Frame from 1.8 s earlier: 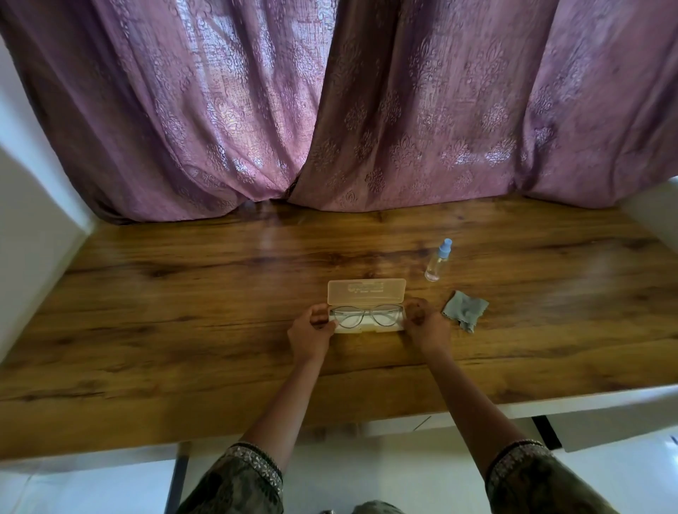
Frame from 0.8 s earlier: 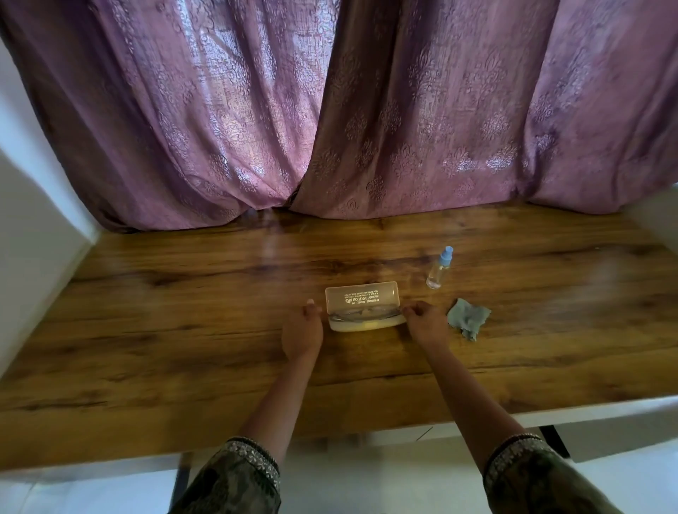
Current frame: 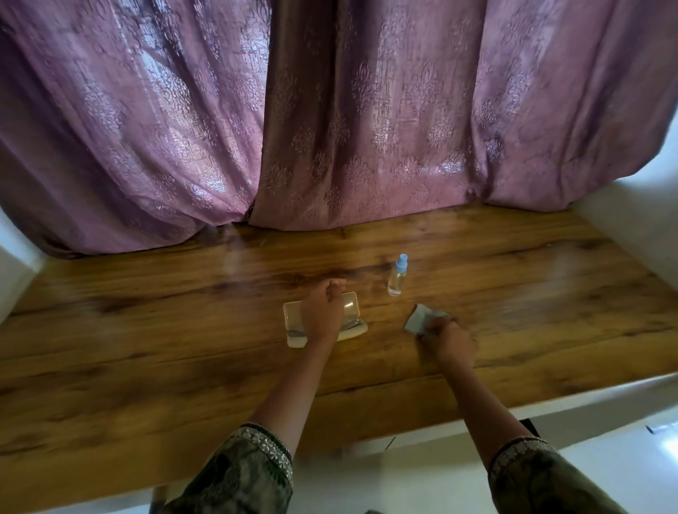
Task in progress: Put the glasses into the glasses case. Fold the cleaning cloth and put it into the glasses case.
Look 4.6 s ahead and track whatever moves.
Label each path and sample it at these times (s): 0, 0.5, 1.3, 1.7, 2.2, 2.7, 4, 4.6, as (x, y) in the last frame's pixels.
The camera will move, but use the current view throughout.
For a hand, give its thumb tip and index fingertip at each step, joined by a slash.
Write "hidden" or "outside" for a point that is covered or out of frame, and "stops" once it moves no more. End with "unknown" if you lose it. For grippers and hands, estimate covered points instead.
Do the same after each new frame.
grey-green cleaning cloth: (424, 320) (432, 332) (388, 278) (398, 273) (385, 279) (381, 268) (390, 269) (380, 280)
left hand: (332, 282)/(344, 283) (366, 274)/(374, 274) (375, 261)/(375, 255) (360, 252)/(376, 243) (371, 242)/(378, 231) (376, 230)/(380, 232) (358, 237)/(361, 232) (349, 256)/(345, 257)
right hand: (427, 334)/(431, 327) (426, 293)/(425, 298) (404, 234)/(402, 237) (417, 230)/(413, 231) (389, 242)/(386, 244) (409, 233)/(397, 231) (420, 265)/(417, 267) (406, 267)/(415, 277)

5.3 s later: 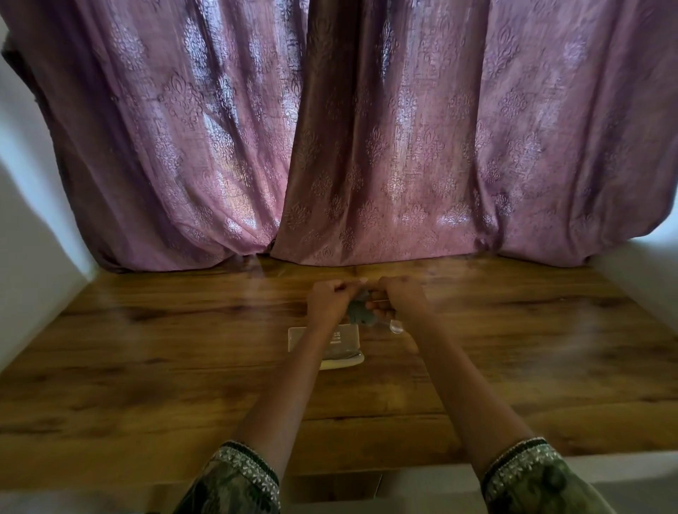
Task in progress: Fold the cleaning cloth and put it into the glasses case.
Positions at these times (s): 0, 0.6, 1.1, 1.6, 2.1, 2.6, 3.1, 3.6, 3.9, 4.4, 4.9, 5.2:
grey-green cleaning cloth: (361, 308) (363, 294) (371, 298) (368, 291) (361, 286) (377, 288) (379, 286) (381, 285) (374, 287) (363, 289) (358, 288) (356, 300)
left hand: (366, 282)/(361, 289) (358, 279)/(361, 276) (365, 274)/(371, 274) (365, 275)/(366, 274) (354, 263)/(356, 268) (365, 275)/(368, 275) (363, 289)/(366, 279) (357, 272)/(361, 264) (362, 277)/(354, 260) (346, 281)/(337, 265) (299, 313)/(303, 316) (289, 343)/(287, 338)
right hand: (375, 285)/(368, 290) (382, 288)/(374, 287) (379, 275)/(375, 273) (374, 288)/(370, 280) (388, 276)/(369, 290) (385, 282)/(384, 281) (391, 287)/(388, 280) (394, 285)/(389, 279) (395, 269)/(387, 277) (375, 282)/(378, 282) (365, 281)/(366, 281) (365, 295)/(367, 294)

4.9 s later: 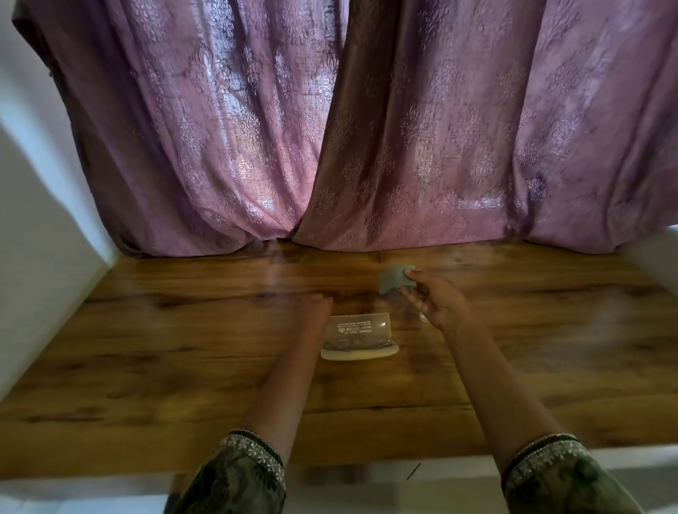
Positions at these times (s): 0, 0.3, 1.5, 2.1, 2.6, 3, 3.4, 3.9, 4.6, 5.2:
thin-framed eyeglasses: (359, 346) (359, 346) (359, 346) (359, 346) (359, 346) (364, 347) (371, 340) (376, 338) hidden hidden
translucent plastic glasses case: (358, 337) (357, 336) (355, 345) (359, 346) (363, 345) (366, 335) (372, 331) (376, 331) (382, 327) (375, 314)
grey-green cleaning cloth: (396, 280) (393, 291) (358, 335) (359, 353) (365, 352) (368, 341) (373, 334) hidden hidden hidden
left hand: (331, 302)/(336, 306) (321, 333)/(318, 328) (322, 370)/(320, 350) (321, 371)/(315, 341) (326, 361)/(329, 337) (328, 351)/(327, 331) (331, 343)/(331, 321) (332, 326)/(342, 317) (349, 327)/(344, 317) (341, 314)/(338, 311)
right hand: (404, 272)/(406, 272) (403, 287)/(405, 286) (363, 332)/(363, 331) (371, 346)/(375, 339) (391, 341)/(393, 331) (405, 345)/(399, 322) (410, 335)/(408, 315) (419, 322)/(406, 318) (410, 326)/(414, 319) (400, 315)/(410, 315)

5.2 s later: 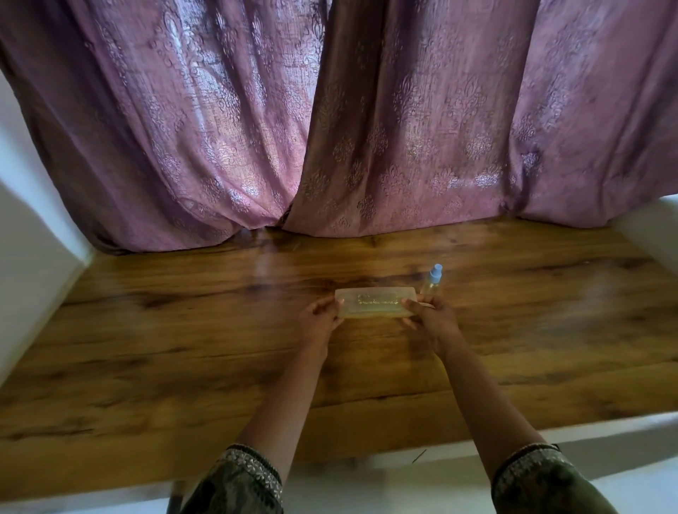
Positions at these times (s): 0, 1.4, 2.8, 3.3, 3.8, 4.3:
translucent plastic glasses case: (375, 302) (347, 279) stops
small clear spray bottle with blue cap: (430, 283) (430, 283) (431, 286) (422, 270) (395, 262) (394, 261)
left hand: (340, 304)/(336, 301) (318, 284)/(318, 287) (423, 316)/(421, 289) (418, 300)/(414, 273) (398, 291)/(389, 263) (391, 291)/(381, 262)
right hand: (401, 302)/(410, 301) (369, 277)/(375, 274) (439, 302)/(442, 285) (423, 278)/(430, 269) (402, 271)/(404, 260) (405, 274)/(411, 266)

